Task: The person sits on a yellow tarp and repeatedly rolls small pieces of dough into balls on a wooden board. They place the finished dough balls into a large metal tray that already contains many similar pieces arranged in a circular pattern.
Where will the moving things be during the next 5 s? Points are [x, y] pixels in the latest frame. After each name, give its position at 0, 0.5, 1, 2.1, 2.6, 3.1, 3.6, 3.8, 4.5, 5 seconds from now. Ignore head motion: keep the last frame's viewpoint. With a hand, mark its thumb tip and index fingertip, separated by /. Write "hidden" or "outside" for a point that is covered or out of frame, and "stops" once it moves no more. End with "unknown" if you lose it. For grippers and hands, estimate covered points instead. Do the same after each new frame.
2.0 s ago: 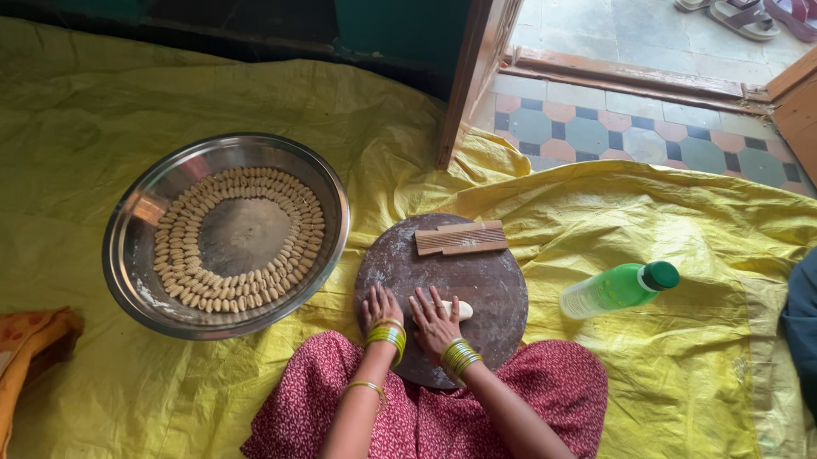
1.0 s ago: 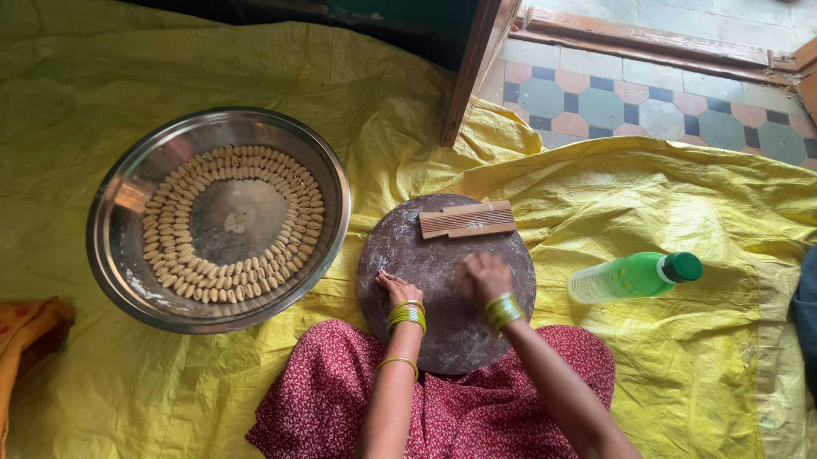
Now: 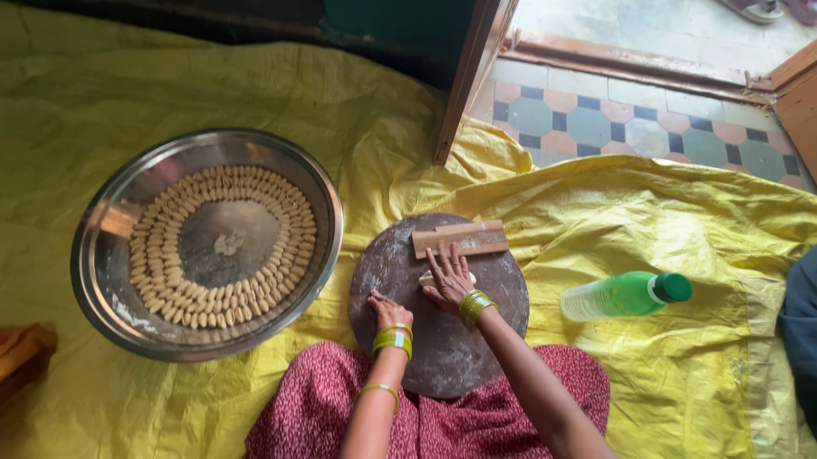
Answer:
large dough lump: [447, 278] [443, 292] [454, 296] [458, 306] [460, 309] [457, 306] [457, 306] [459, 306] [457, 305] [460, 313]
left hand: [399, 310]/[388, 301] [398, 311]/[387, 301] [422, 312]/[405, 281] [477, 308]/[473, 300] [487, 319]/[477, 306] [481, 299]/[472, 303] [484, 296]/[474, 299] [492, 316]/[475, 303] [486, 311]/[476, 307] [487, 308]/[480, 304]
right hand: [418, 289]/[426, 247] [414, 334]/[434, 285] [491, 296]/[499, 276] [485, 314]/[486, 300] [490, 313]/[485, 304] [482, 324]/[486, 291] [480, 309]/[481, 302] [482, 312]/[481, 303] [487, 308]/[483, 300] [493, 315]/[489, 307]

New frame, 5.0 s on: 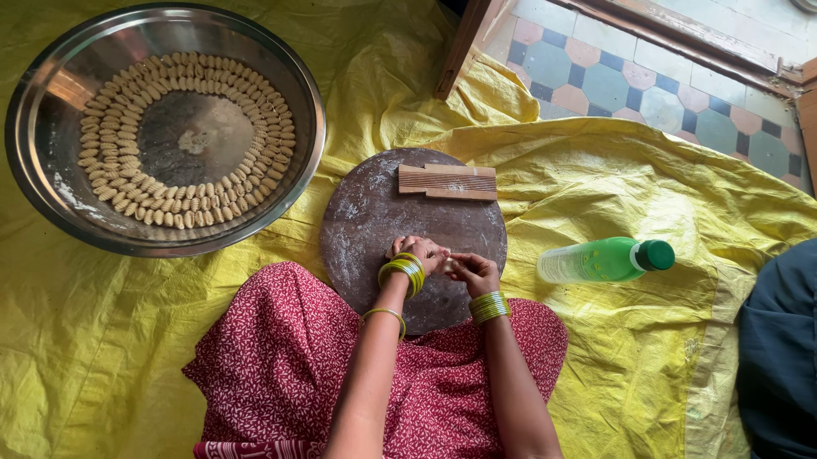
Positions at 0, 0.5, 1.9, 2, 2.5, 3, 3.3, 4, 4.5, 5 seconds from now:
small dough ball: hidden hidden [468, 251] [469, 250] [470, 247] [468, 243] [467, 240] [464, 233] stops
left hand: [450, 255]/[444, 251] [442, 264]/[436, 260] [443, 263]/[440, 263] [443, 263]/[439, 263] [444, 263]/[439, 265] [439, 257]/[435, 259] [435, 248]/[432, 248] [439, 253]/[429, 256] [429, 252]/[429, 255] [431, 259]/[425, 261]
right hand: [454, 263]/[452, 255] [451, 271]/[447, 247] [473, 252]/[466, 236] [471, 249]/[467, 236] [477, 241]/[469, 242] [483, 239]/[482, 227] [470, 251]/[473, 223] [444, 256]/[445, 252] [475, 242]/[474, 232] [478, 248]/[481, 235]

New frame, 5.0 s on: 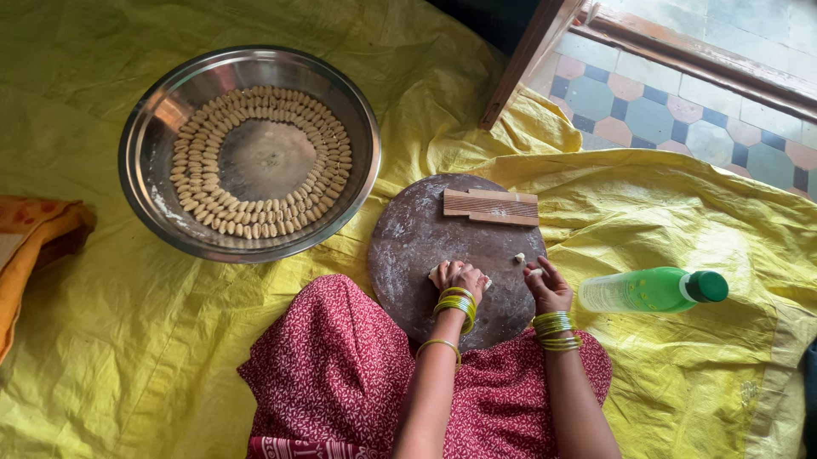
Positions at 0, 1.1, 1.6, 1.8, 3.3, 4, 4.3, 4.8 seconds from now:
small dough ball: [536, 273] [527, 268] hidden hidden [552, 258] stops
right hand: [533, 274]/[536, 261] [521, 271]/[519, 257] [486, 284]/[488, 275] [486, 282]/[489, 275] [482, 282]/[487, 274] [514, 266]/[508, 265] [516, 260]/[513, 249] [513, 250]/[510, 239]

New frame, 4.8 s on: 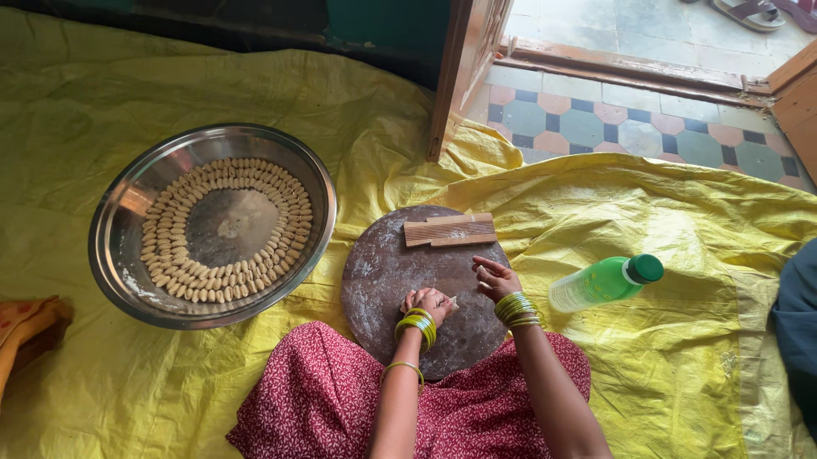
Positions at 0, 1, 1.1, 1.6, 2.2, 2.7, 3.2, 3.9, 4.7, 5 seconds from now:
small dough ball: hidden hidden hidden hidden hidden [468, 270] [462, 294] [465, 293] [459, 283] [438, 274]
left hand: [451, 303]/[448, 307] [450, 302]/[448, 303] [451, 303]/[448, 302] [452, 310]/[450, 293] [454, 313]/[450, 305] [448, 309]/[458, 300] [456, 301]/[456, 290] [460, 292]/[456, 286] [463, 284]/[456, 281] [440, 275]/[440, 277]
right hand: [480, 270]/[476, 260] [469, 303]/[458, 282] [462, 316]/[449, 292] [451, 302]/[455, 308] [457, 307]/[461, 302] [480, 288]/[474, 272] [468, 300]/[467, 288] [468, 298]/[467, 280] [466, 287]/[464, 276] [453, 295]/[459, 258]

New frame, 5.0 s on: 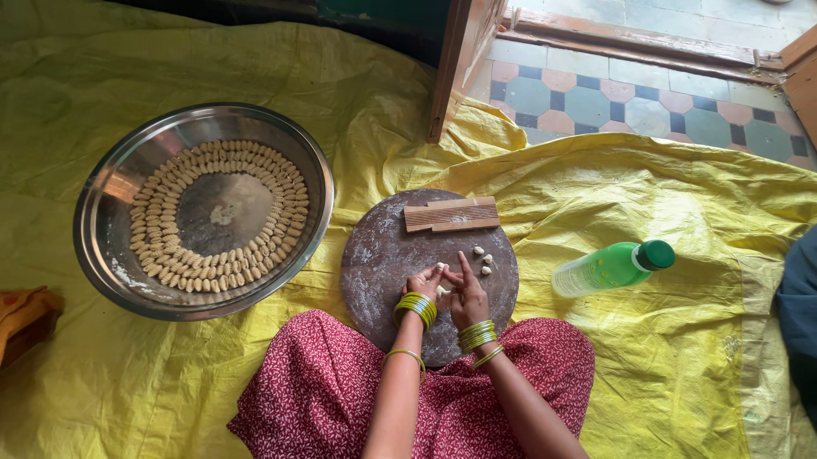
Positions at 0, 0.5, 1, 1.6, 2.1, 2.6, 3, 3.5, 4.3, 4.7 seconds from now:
small dough ball: [440, 266] [443, 273] [459, 270] [479, 267] [469, 262] stops
left hand: [443, 267]/[442, 269] [449, 273]/[456, 276] [454, 285]/[454, 296] [455, 286]/[455, 289] [447, 292]/[451, 281] [454, 301]/[445, 268] [445, 303]/[443, 264] [442, 299]/[455, 290] [480, 290]/[469, 285] [468, 284]/[458, 270]
right hand: [457, 289]/[463, 251] [467, 277]/[452, 251] [455, 287]/[455, 284] [484, 266]/[481, 258] [448, 284]/[451, 281] [450, 300]/[453, 290] [450, 296]/[460, 296] [479, 293]/[475, 290] [481, 287]/[481, 279] [472, 294]/[471, 279]

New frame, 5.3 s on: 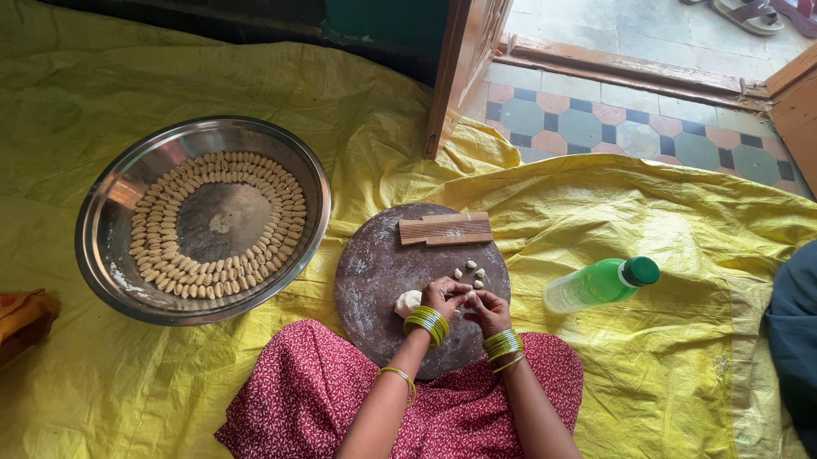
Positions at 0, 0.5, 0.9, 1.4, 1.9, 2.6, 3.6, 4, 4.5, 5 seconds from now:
left hand: [470, 296]/[471, 286] [470, 298]/[468, 289] [469, 293]/[467, 287] [474, 293]/[469, 283] [474, 289]/[462, 274] [474, 294]/[470, 285] [477, 304]/[472, 288] [479, 303]/[475, 286] [479, 307]/[479, 288] [469, 317]/[483, 293]
right hand: [473, 295]/[468, 292] [473, 294]/[471, 290] [477, 297]/[476, 291] [482, 297]/[486, 286] [486, 297]/[482, 285] [494, 287]/[485, 277] [495, 284]/[490, 286] [533, 280]/[518, 286] [483, 291]/[479, 284] [487, 290]/[481, 288]

